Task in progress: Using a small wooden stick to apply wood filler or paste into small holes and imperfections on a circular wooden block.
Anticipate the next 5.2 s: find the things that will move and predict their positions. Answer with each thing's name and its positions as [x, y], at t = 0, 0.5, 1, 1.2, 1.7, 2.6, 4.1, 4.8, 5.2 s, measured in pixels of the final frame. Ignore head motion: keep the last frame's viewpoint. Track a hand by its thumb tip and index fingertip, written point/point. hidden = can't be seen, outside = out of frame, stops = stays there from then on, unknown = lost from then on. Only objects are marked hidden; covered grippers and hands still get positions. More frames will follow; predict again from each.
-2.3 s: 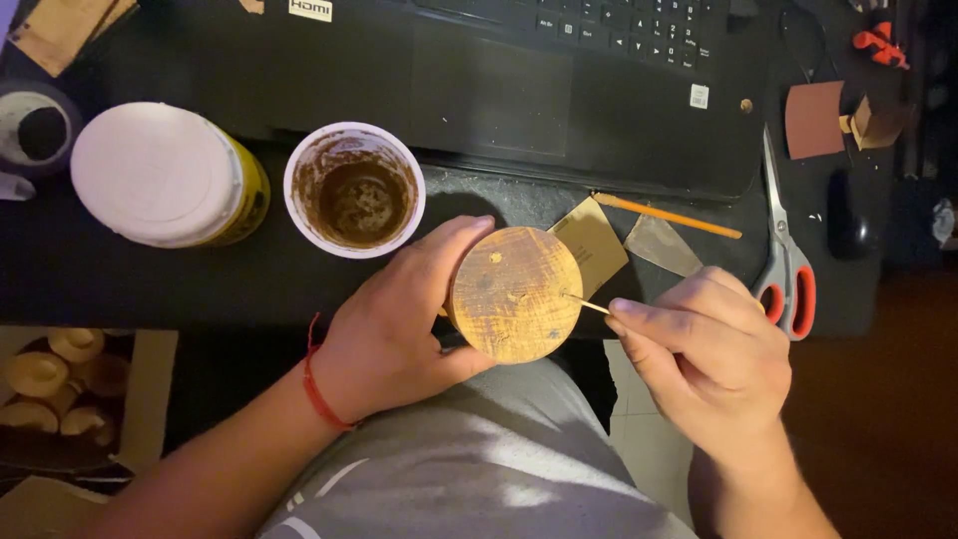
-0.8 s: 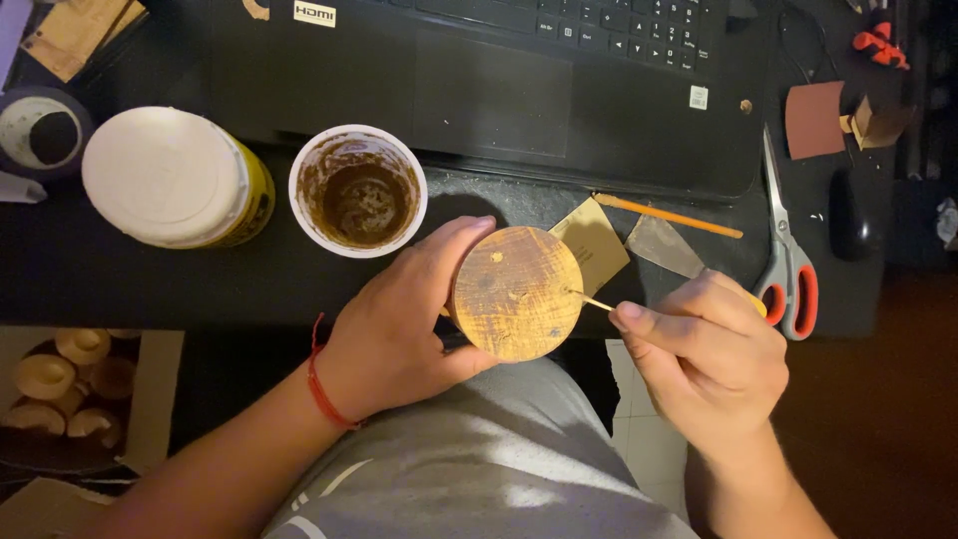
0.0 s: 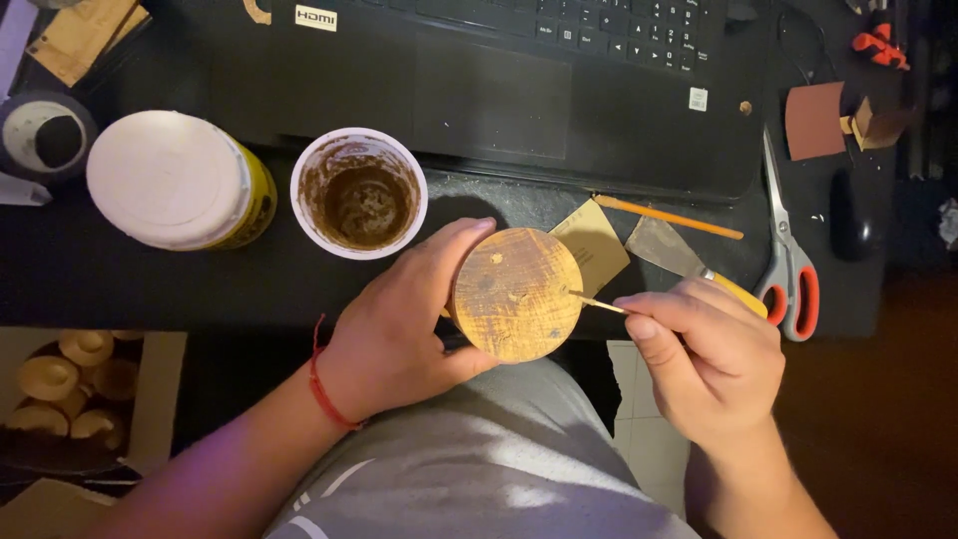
small wooden stick: [606, 305] [560, 307] [544, 326] [561, 319] [545, 313] [545, 352] [594, 302] [581, 314] [551, 316]
right hand: [633, 315]/[622, 312] [577, 320]/[574, 302] [558, 350]/[553, 324] [579, 343]/[576, 323] [564, 336]/[556, 318] [570, 369]/[563, 354] [612, 308]/[604, 304] [604, 334]/[593, 328] [567, 343]/[567, 336]

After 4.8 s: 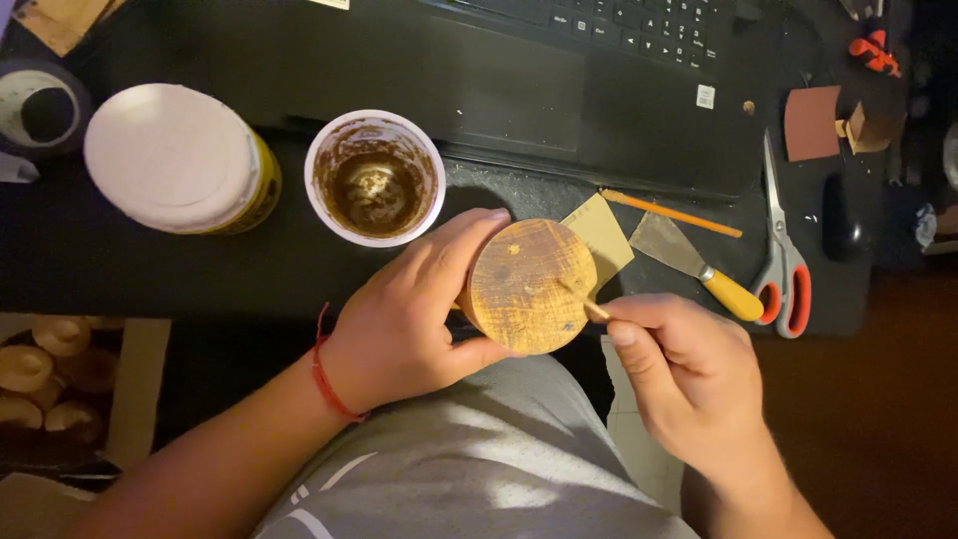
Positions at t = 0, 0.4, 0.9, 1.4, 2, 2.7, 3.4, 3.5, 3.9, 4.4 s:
small wooden stick: [591, 307] [564, 308] [551, 307] [557, 340] [544, 346] [542, 348] [563, 359] [566, 352] [573, 362] [569, 354]
right hand: [615, 327]/[602, 321] [579, 336]/[579, 328] [567, 335]/[568, 327] [588, 372]/[583, 357] [566, 373]/[561, 356] [564, 382]/[559, 359] [558, 365]/[548, 350] [556, 357]/[550, 346] [570, 371]/[569, 358] [559, 355]/[560, 346]

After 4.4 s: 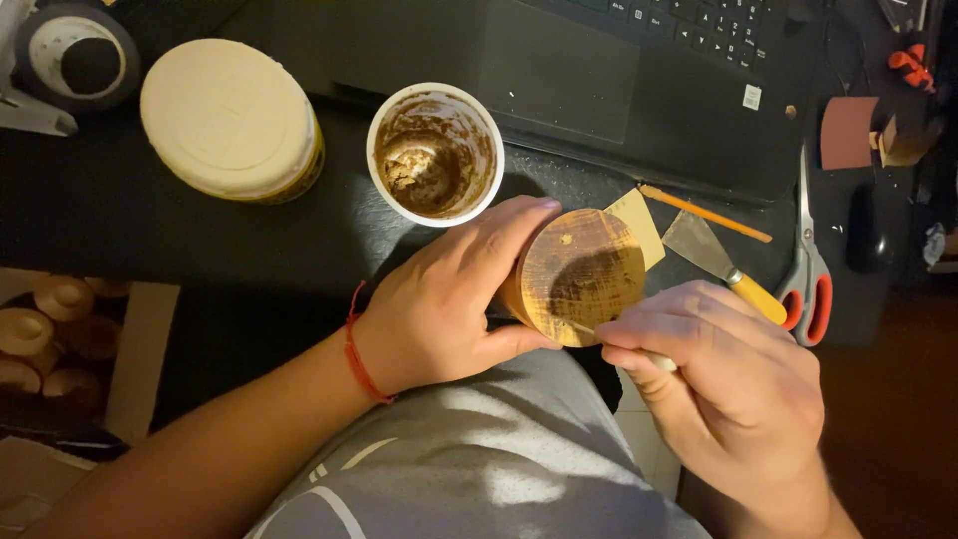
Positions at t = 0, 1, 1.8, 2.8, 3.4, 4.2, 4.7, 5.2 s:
small wooden stick: [621, 346] [635, 344] [632, 338] [634, 328] [633, 341] [629, 342] [634, 337] [663, 333]
right hand: [612, 347]/[610, 338] [627, 346]/[628, 338] [623, 337]/[621, 334] [623, 323]/[634, 329] [619, 339]/[632, 342] [615, 337]/[626, 343] [624, 337]/[625, 327] [684, 344]/[683, 335]

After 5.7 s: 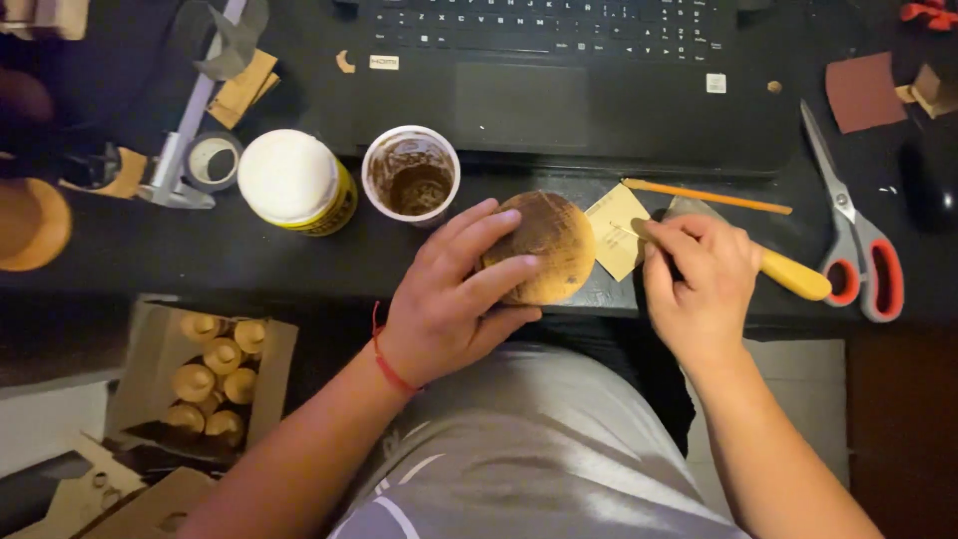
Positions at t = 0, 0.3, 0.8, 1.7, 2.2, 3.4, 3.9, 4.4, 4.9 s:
left hand: [537, 309]/[534, 263] [539, 296]/[535, 266] [530, 302]/[520, 259] [528, 301]/[513, 252] [520, 303]/[494, 251] [538, 299]/[507, 194] stops
right hand: [654, 243]/[641, 231] [659, 246]/[647, 238] [661, 249]/[649, 243] [598, 306]/[594, 289] [546, 306]/[542, 276] [571, 295]/[540, 269] [505, 377]/[521, 376] [488, 361]/[512, 365] [490, 352]/[508, 365]

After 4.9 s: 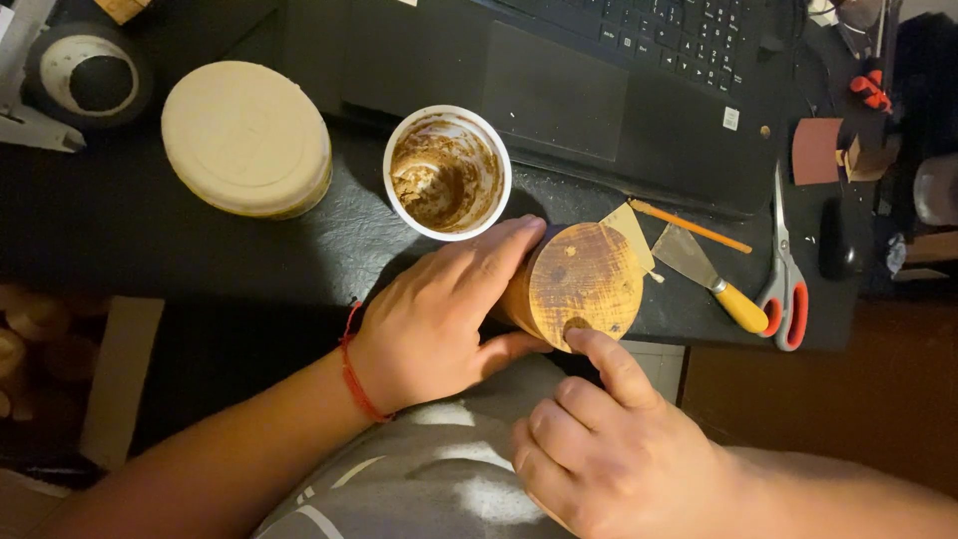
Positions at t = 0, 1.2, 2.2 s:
round wooden block: [584, 286] [605, 279] [592, 276]
left hand: [541, 344]/[534, 227] [604, 332]/[615, 341] [585, 322]/[617, 332]
right hand: [520, 430]/[536, 442] [566, 361]/[556, 382] [553, 427]/[581, 442]

